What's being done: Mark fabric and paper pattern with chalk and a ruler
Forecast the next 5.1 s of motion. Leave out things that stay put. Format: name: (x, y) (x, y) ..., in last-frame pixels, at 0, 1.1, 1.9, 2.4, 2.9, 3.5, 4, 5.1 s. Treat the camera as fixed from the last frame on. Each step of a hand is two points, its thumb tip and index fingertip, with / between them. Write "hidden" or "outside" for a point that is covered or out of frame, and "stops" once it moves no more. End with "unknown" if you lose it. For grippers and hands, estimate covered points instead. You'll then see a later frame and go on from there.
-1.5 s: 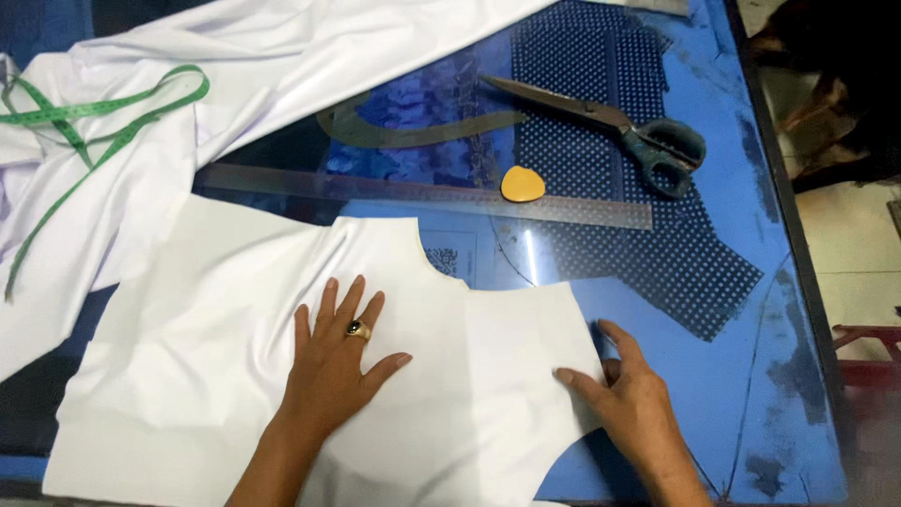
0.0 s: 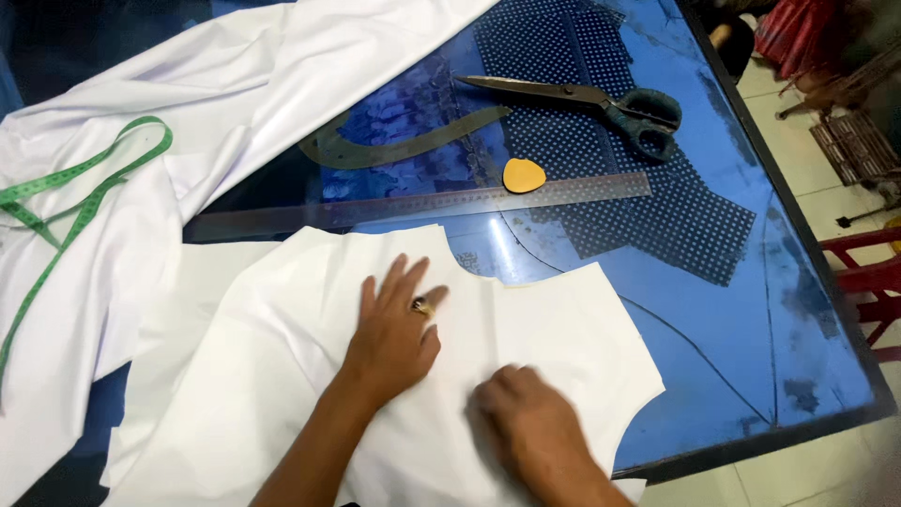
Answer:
white cut fabric bodice piece: (394, 377) (398, 377) (396, 380) (392, 389) stops
left hand: (425, 331)/(436, 290) (506, 386)/(499, 344) (509, 403)/(478, 336) (451, 407)/(400, 352) (438, 406)/(401, 359) (410, 322)/(406, 302) (411, 337)/(398, 311) (479, 406)/(414, 335)
right hand: (483, 413)/(484, 407) (562, 375)/(565, 364) (607, 419)/(603, 392) (538, 382)/(540, 366) (510, 384)/(495, 371) (518, 355)/(495, 343) (527, 363)/(515, 353) (428, 303)/(456, 241)

